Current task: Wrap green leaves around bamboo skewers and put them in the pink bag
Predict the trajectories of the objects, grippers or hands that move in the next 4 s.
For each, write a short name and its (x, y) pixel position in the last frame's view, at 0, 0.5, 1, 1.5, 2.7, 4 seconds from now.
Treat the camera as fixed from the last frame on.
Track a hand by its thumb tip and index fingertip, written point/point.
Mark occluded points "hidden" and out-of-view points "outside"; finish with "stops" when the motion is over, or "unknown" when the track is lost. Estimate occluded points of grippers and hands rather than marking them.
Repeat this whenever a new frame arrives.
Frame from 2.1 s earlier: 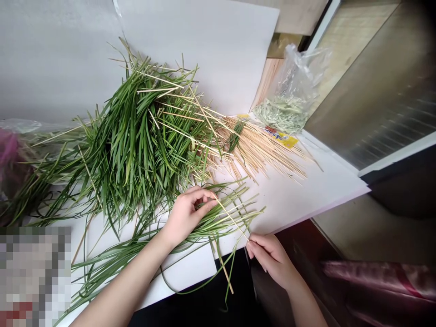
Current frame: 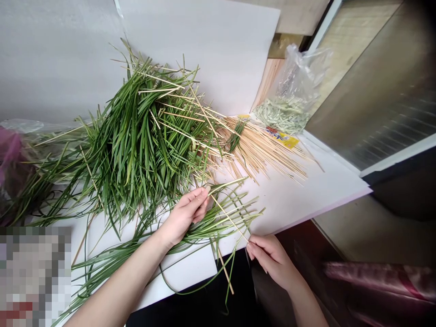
left hand: (210, 190)/(206, 206) (210, 190)/(204, 207) (211, 191)/(203, 209) (212, 192)/(208, 200) (211, 192)/(219, 205) unknown
right hand: (247, 240)/(257, 261) (246, 242)/(258, 263) (247, 243)/(257, 263) (247, 242)/(257, 263) (249, 240)/(255, 261) (194, 71)/(196, 71)

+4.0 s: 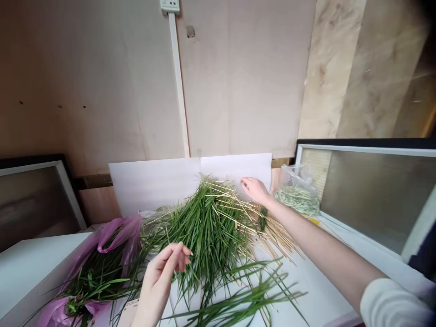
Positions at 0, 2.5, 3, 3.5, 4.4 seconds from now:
bamboo skewer: hidden hidden hidden (286, 297) (280, 290)
long green leaf: hidden (260, 281) (246, 262) (244, 266) (245, 262)
left hand: (183, 248)/(190, 258) (266, 281)/(265, 281) (251, 257)/(255, 266) (247, 255)/(253, 267) (248, 253)/(252, 267)

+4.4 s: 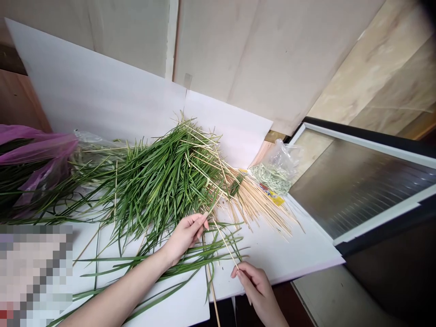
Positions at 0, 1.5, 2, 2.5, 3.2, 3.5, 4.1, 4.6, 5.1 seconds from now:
left hand: (209, 214)/(209, 227) (212, 217)/(209, 227) (215, 222)/(211, 231) (211, 217)/(211, 222) (212, 219)/(210, 227) (212, 219)/(211, 227) (214, 220)/(212, 226) (215, 223)/(211, 229) (217, 225)/(211, 232)

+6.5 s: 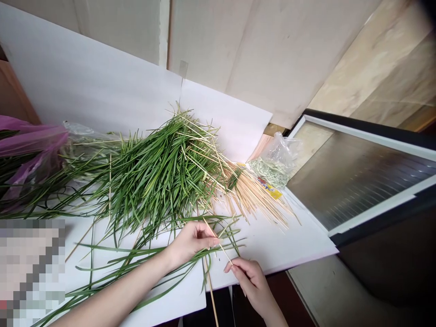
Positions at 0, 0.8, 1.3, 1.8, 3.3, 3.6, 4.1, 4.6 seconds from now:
long green leaf: hidden hidden (206, 237) (205, 217) (207, 223) (211, 238) (215, 248) (216, 252)
left hand: (224, 240)/(213, 242) (210, 233)/(220, 235) (208, 239)/(208, 237) (208, 215)/(209, 215) (216, 223)/(210, 230) (223, 237)/(216, 243) (228, 247)/(220, 252) (226, 243)/(222, 256)

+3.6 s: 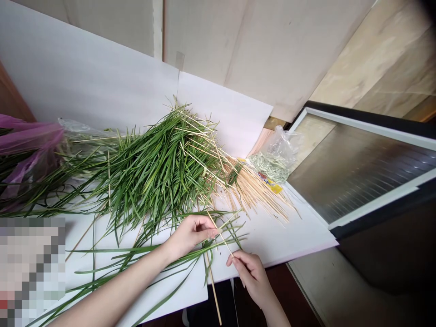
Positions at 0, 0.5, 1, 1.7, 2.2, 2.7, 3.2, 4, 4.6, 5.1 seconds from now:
long green leaf: (211, 233) (215, 243) (217, 246) hidden hidden hidden hidden hidden hidden hidden
long green leaf: hidden hidden hidden (213, 232) (205, 212) stops
left hand: (223, 232)/(217, 238) (228, 241)/(221, 246) (226, 238)/(223, 250) (219, 231)/(213, 234) (211, 209)/(210, 211) (211, 209)/(209, 216) stops

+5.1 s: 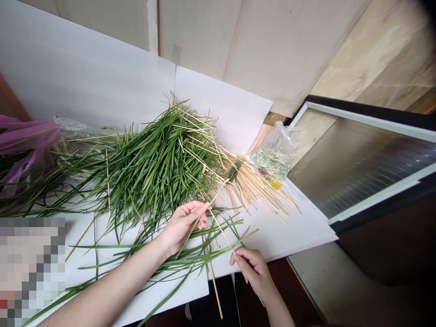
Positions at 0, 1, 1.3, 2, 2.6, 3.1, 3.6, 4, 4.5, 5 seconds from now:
long green leaf: (205, 211) (206, 212) (212, 227) hidden hidden hidden hidden hidden hidden hidden
left hand: (209, 206)/(207, 213) (211, 208)/(210, 213) (222, 226)/(217, 229) (213, 241)/(225, 242) (211, 210)/(210, 211) (205, 202)/(201, 210) (206, 203)/(208, 203) (208, 206)/(206, 213) (208, 206)/(209, 209) (209, 207)/(209, 210)

